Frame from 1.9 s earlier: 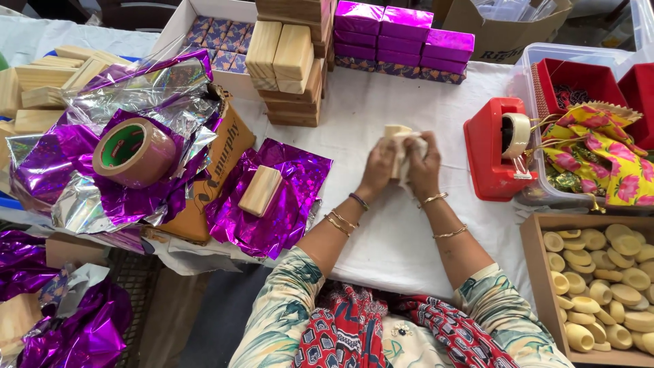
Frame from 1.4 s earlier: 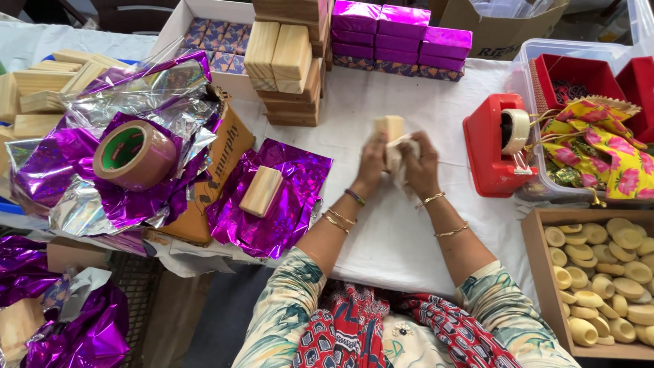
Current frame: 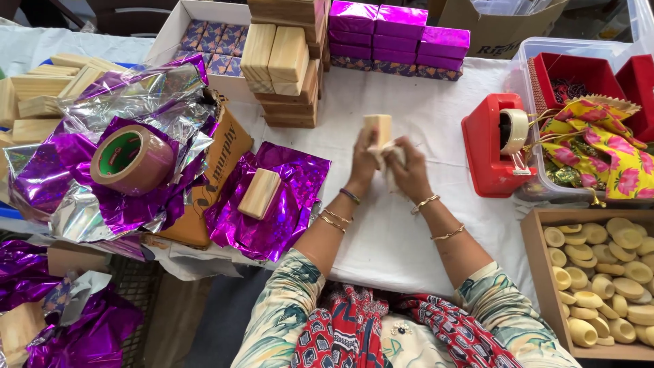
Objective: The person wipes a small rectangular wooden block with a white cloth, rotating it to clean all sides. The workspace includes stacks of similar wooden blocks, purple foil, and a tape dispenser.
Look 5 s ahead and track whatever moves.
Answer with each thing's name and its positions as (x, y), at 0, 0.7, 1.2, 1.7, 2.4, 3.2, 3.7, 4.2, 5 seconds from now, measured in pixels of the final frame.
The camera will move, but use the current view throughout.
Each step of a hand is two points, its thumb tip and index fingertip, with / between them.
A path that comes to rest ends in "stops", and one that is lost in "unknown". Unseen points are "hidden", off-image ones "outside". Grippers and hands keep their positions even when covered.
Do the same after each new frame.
small rectangular wooden block: (378, 137) (372, 135) (373, 136) (396, 143) (388, 139) (368, 132) (387, 136) (403, 151) (372, 135)
white wiping cloth: (393, 160) (384, 162) (384, 163) (406, 155) (399, 155) (381, 163) (395, 160) (420, 149) (381, 167)
left hand: (374, 131)/(382, 131) (360, 126)/(374, 127) (361, 125)/(378, 125) (387, 138)/(398, 139) (384, 135)/(389, 131) (355, 123)/(373, 123) (376, 131)/(390, 131) (400, 145)/(402, 141) (363, 129)/(375, 130)
right hand: (393, 147)/(396, 144) (373, 160)/(380, 157) (381, 156)/(384, 150) (411, 138)/(415, 138) (399, 144)/(405, 136) (373, 164)/(376, 151) (393, 147)/(400, 139) (416, 135)/(423, 131) (371, 163)/(375, 154)

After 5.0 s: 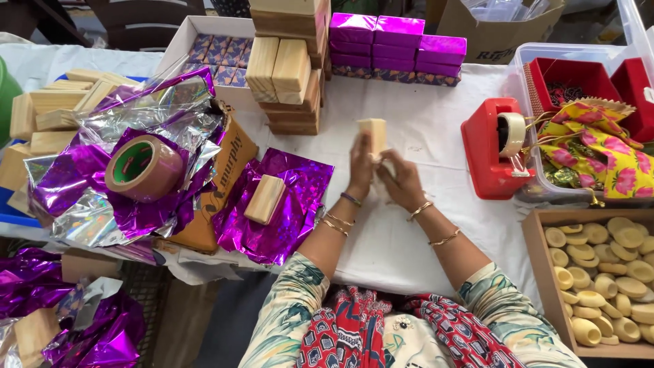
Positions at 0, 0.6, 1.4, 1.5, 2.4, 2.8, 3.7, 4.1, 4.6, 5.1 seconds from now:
small rectangular wooden block: (374, 140) (401, 148) (419, 172) (410, 166) (374, 140) (401, 161) (366, 139) (386, 145) (403, 156) (394, 155)
white wiping cloth: (384, 172) (403, 164) (443, 151) (428, 155) (382, 185) (419, 159) (376, 181) (388, 184) (413, 184) (410, 166)
left hand: (366, 134)/(377, 136) (383, 145)/(401, 146) (429, 175)/(426, 162) (419, 165)/(420, 155) (373, 138)/(374, 144) (406, 155)/(399, 153) (360, 133)/(346, 116) (391, 145)/(379, 125) (407, 156)/(392, 132) (402, 166)/(389, 150)
right hand: (374, 168)/(378, 159) (395, 159)/(399, 151) (444, 136)/(449, 134) (436, 139)/(439, 137) (385, 160)/(391, 149) (418, 140)/(426, 135) (374, 164)/(381, 164) (391, 153)/(391, 159) (424, 136)/(419, 141) (413, 144)/(414, 139)

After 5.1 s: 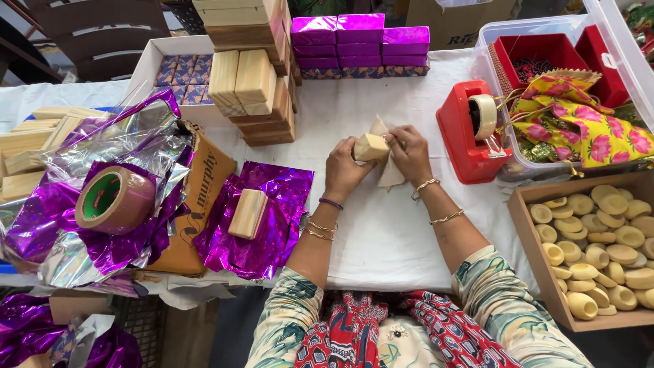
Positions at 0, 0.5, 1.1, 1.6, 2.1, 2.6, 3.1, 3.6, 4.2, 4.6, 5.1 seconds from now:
small rectangular wooden block: (370, 149) (372, 156) (386, 149) (384, 153) (387, 151) (390, 147) (387, 148) (391, 151) (384, 153) stops
white wiping cloth: (387, 158) (381, 141) (396, 142) (386, 145) (375, 142) (372, 140) (377, 140) (379, 142) (384, 141) (395, 137) (397, 135)
left hand: (379, 159)/(364, 145) (383, 168)/(371, 148) (372, 165)/(366, 148) (375, 169)/(367, 148) (365, 164)/(363, 153) (367, 161)/(362, 151) (369, 161)/(366, 154) (371, 161)/(368, 150) (383, 168)/(371, 150) stops
right hand: (387, 136)/(387, 131) (375, 149)/(373, 142) (364, 152)/(362, 141) (366, 153)/(365, 137) (353, 161)/(350, 144) (356, 162)/(352, 143) (361, 153)/(358, 140) (368, 158)/(364, 141) (380, 145)/(385, 128) (393, 136)/(394, 124) (394, 134)/(394, 125)

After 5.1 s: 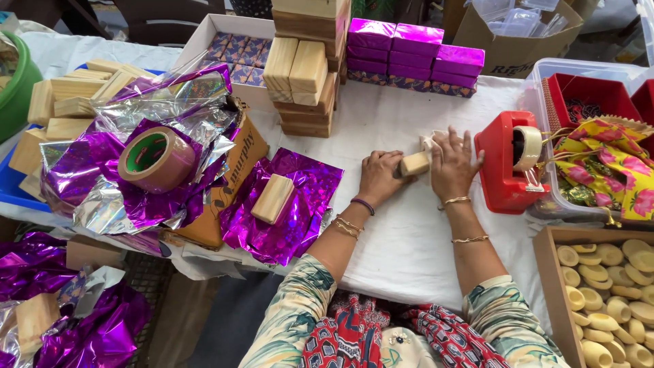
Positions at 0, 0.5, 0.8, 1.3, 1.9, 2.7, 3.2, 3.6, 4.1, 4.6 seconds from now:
white wiping cloth: (433, 148) (441, 154) (456, 152) (408, 162) (429, 170) (404, 161) (407, 169) (419, 171) (420, 163) (430, 161)
left hand: (417, 181)/(405, 158) (413, 179)/(402, 158) (414, 179)/(401, 156) (408, 177)/(398, 152) (417, 184)/(406, 161) (399, 174)/(396, 166) (411, 179)/(408, 171) (416, 185)/(406, 173) (410, 185)/(405, 166) (402, 172)/(406, 163)
right hand: (431, 147)/(432, 138) (453, 139)/(450, 140) (452, 143)/(468, 146) (400, 164)/(398, 152) (418, 147)/(432, 149) (397, 161)/(400, 148) (403, 161)/(407, 158) (411, 158)/(420, 153) (406, 160)/(407, 149) (397, 166)/(396, 150)

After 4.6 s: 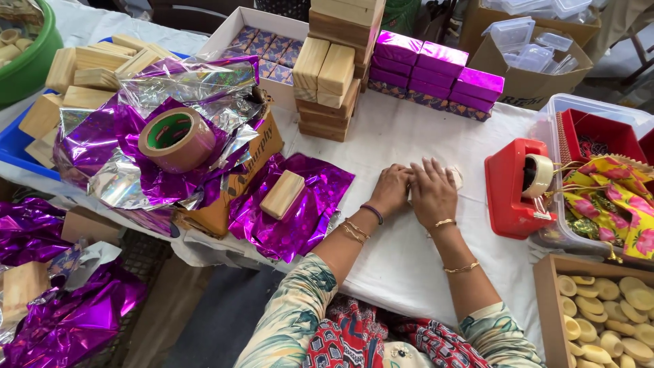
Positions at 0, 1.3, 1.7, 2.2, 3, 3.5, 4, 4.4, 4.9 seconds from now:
small rectangular wooden block: (429, 182) (426, 186) (424, 186) (425, 186) (430, 184) (431, 188) (430, 185) (430, 187) (409, 167)
white wiping cloth: (447, 178) (434, 185) (435, 184) (435, 184) (427, 184) (429, 184) (427, 186) (449, 171) (429, 175)
left hand: (414, 185)/(419, 177) (424, 200)/(420, 175) (423, 201)/(420, 176) (423, 201)/(419, 176) (419, 193)/(418, 175) (422, 198)/(421, 176) (422, 199)/(419, 175) (432, 203)/(421, 174) (410, 158)/(396, 146)
right hand: (413, 179)/(414, 163) (437, 169)/(437, 163) (435, 170)/(438, 161) (437, 169)/(437, 164) (421, 174)/(421, 164) (428, 173)/(426, 161) (424, 172)/(427, 157) (448, 160)/(451, 164) (441, 162)/(429, 161)

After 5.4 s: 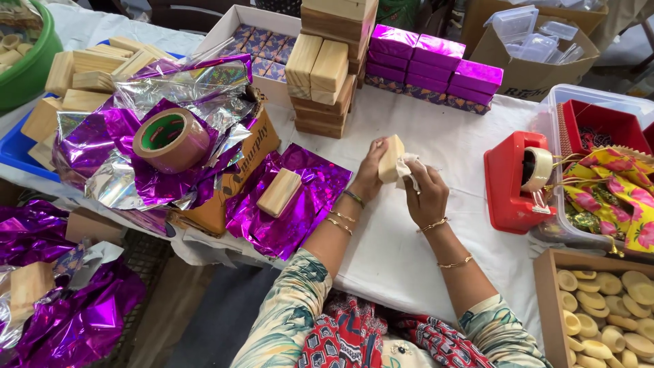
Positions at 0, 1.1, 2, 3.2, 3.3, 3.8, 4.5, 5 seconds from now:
small rectangular wooden block: (391, 159) (411, 166) (400, 158) (406, 163) (394, 157) (407, 165) (396, 159) (418, 173)
white wiping cloth: (408, 169) (426, 159) (413, 163) (422, 160) (410, 165) (424, 157) (412, 165) (434, 160)
left hand: (384, 141)/(392, 140) (405, 156)/(406, 145) (398, 151)/(398, 142) (409, 156)/(408, 148) (391, 145)/(393, 141) (410, 157)/(410, 150) (393, 150)/(396, 145) (420, 162)/(420, 157)
right hand: (408, 176)/(408, 160) (423, 165)/(418, 155) (407, 170)/(404, 157) (415, 166)/(415, 155) (402, 172)/(402, 161) (416, 164)/(416, 156) (401, 171)/(406, 162) (432, 163)/(423, 157)

